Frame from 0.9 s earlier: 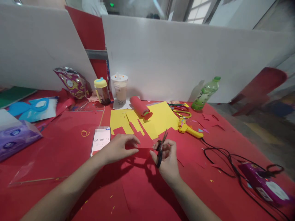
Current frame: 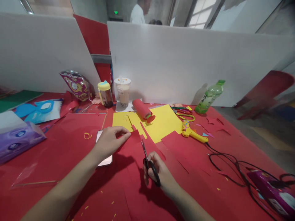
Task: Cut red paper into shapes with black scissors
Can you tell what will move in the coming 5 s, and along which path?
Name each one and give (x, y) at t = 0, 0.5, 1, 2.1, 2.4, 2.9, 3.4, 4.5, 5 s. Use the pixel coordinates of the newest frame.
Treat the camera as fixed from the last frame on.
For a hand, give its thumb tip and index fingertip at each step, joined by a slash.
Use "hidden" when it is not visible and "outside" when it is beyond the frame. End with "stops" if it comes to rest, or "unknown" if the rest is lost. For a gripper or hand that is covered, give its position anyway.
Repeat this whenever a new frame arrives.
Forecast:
black scissors: (149, 165) (149, 163) (149, 164) (150, 165) (150, 165) (150, 164) (152, 163) (165, 144) (169, 145)
small red paper piece: (134, 141) (136, 144) (136, 144) (137, 145) (137, 145) (137, 144) (139, 145) (131, 135) (129, 133)
left hand: (130, 134)/(129, 137) (132, 136)/(132, 141) (133, 136)/(132, 141) (133, 137)/(133, 142) (133, 137)/(133, 142) (133, 137)/(132, 143) (138, 142)/(136, 148) (127, 136)/(129, 131) (124, 133)/(126, 130)
right hand: (145, 169)/(150, 164) (149, 168)/(150, 165) (150, 170)/(151, 165) (150, 167)/(151, 165) (147, 166)/(153, 165) (145, 167)/(152, 165) (150, 165)/(154, 165) (169, 149)/(166, 147) (153, 156)/(154, 150)

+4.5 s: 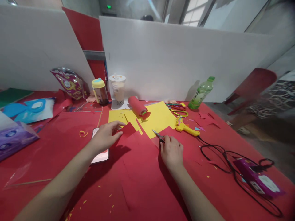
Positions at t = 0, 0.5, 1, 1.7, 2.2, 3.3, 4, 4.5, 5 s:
small red paper piece: (127, 131) (125, 129) (124, 127) (134, 137) (144, 149) (146, 145) (146, 147) (145, 146) (144, 144)
red paper sheet with cutouts: (138, 146) (138, 146) (144, 140) (146, 130) (142, 154) (147, 136) (148, 136) (147, 133) (148, 133)
left hand: (123, 132)/(125, 127) (120, 129)/(122, 126) (117, 127)/(120, 126) (128, 136)/(127, 138) (141, 147)/(138, 150) (137, 136)/(141, 129) (142, 144)/(142, 132) (140, 141)/(140, 128) (136, 140)/(135, 141)
right hand: (164, 143)/(161, 141) (149, 150)/(150, 145) (168, 143)/(157, 137) (165, 138)/(159, 135) (150, 147)/(150, 146) (159, 141)/(161, 144) (159, 142)/(159, 145) (157, 144)/(161, 149) (157, 144)/(160, 147)

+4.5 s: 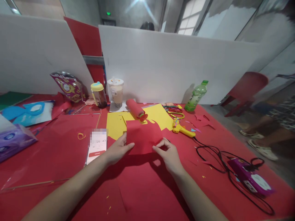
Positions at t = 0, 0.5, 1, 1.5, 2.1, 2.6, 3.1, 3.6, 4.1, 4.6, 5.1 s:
black scissors: hidden hidden hidden hidden hidden (162, 142) (162, 146) (153, 146) (151, 148) stops
small red paper piece: (142, 147) (141, 145) (142, 146) (143, 146) (137, 144) (134, 139) (129, 131) (124, 124) (133, 133) stops
red paper sheet with cutouts: (144, 135) (145, 135) (147, 135) (148, 135) (144, 133) (140, 128) (132, 121) (125, 114) (136, 121) stops
left hand: (137, 142)/(137, 130) (134, 142)/(132, 143) (136, 140)/(137, 142) (136, 143)/(138, 141) (130, 140)/(122, 142) (127, 137)/(120, 139) unknown
right hand: (153, 146)/(158, 150) (154, 145)/(157, 148) (154, 144)/(156, 149) (155, 145)/(156, 149) (163, 140)/(159, 138) (162, 144)/(160, 142) (167, 148)/(162, 147) (150, 147)/(156, 148) (153, 149)/(152, 153) (153, 150)/(150, 154) (152, 150)/(151, 155)

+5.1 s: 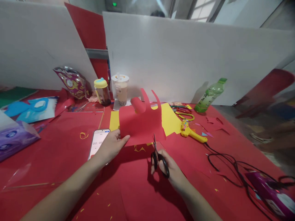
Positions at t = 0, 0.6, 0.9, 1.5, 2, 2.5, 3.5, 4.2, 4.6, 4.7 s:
small red paper piece: (139, 138) (138, 138) (139, 138) (139, 138) (139, 139) (139, 139) (140, 141) (141, 143) stops
red paper sheet with cutouts: (142, 124) (141, 124) (142, 124) (142, 124) (141, 124) (141, 124) (143, 126) (145, 129) stops
left hand: (129, 136)/(119, 140) (130, 136)/(124, 139) (131, 137)/(125, 139) (131, 137)/(126, 139) (132, 137)/(127, 138) (132, 137)/(129, 137) (132, 139)/(125, 141) (131, 140)/(122, 143) stops
right hand: (160, 161)/(157, 164) (159, 162)/(159, 164) (162, 162)/(156, 163) (161, 163)/(158, 163) (159, 163)/(159, 164) (157, 163)/(160, 164) (161, 161)/(160, 159) (162, 161)/(159, 158) (161, 159)/(160, 159) (161, 160)/(160, 160)

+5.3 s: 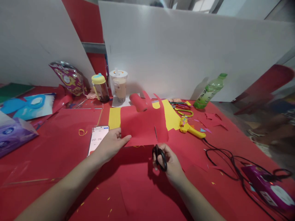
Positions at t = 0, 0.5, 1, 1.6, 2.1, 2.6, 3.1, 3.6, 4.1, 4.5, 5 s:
black scissors: (159, 152) (156, 153) (155, 162) (155, 171) (153, 170) (167, 148) (173, 146) (162, 162) (151, 171) (152, 170) (167, 158)
small red paper piece: (140, 139) (137, 137) (126, 142) (124, 154) (124, 149) (132, 153) (139, 149) (138, 153) (141, 153) (144, 153) (148, 152)
red paper sheet with cutouts: (144, 125) (140, 124) (133, 128) (133, 138) (133, 136) (142, 139) (147, 136) (138, 167) (140, 185) (141, 185) (148, 178)
left hand: (131, 137)/(123, 140) (128, 134)/(128, 124) (116, 135)/(121, 122) (115, 141)/(122, 126) (113, 136)/(119, 123) (121, 139)/(129, 126) (126, 139)/(130, 126) (122, 160)/(139, 147) (133, 173)/(140, 173) (131, 173)/(142, 172) (140, 162)/(149, 144)
right hand: (158, 155)/(161, 157) (160, 156)/(157, 155) (160, 163)/(156, 164) (163, 178)/(154, 174) (160, 186)/(157, 173) (158, 152)/(169, 146) (163, 146)/(175, 143) (153, 157)/(158, 151) (150, 168)/(146, 164) (150, 169)/(147, 167) (154, 155)/(162, 152)

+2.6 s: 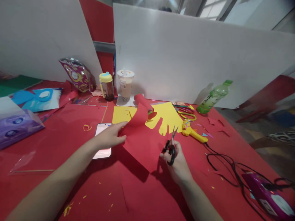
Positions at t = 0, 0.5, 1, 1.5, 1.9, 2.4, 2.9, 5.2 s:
black scissors: (171, 149) (177, 147) (165, 162) (153, 170) (154, 169) (170, 158) (171, 156) (155, 157)
small red paper piece: (136, 151) (142, 148) (141, 152) (144, 152) (147, 152) (151, 152) (154, 153) (142, 150)
red paper sheet with cutouts: (146, 139) (150, 136) (140, 166) (142, 183) (142, 183) (149, 176) (151, 176) (163, 141)
left hand: (126, 136)/(134, 125) (131, 137)/(134, 125) (126, 157)/(142, 146) (135, 171)/(142, 171) (134, 171)/(144, 170) (144, 160)/(153, 144) (148, 155)/(142, 157) unknown
right hand: (161, 152)/(172, 147) (166, 146)/(178, 145) (156, 157)/(162, 151) (152, 168)/(149, 163) (152, 168)/(150, 166) (157, 154)/(165, 152) (159, 154)/(166, 150) (154, 161)/(154, 161)

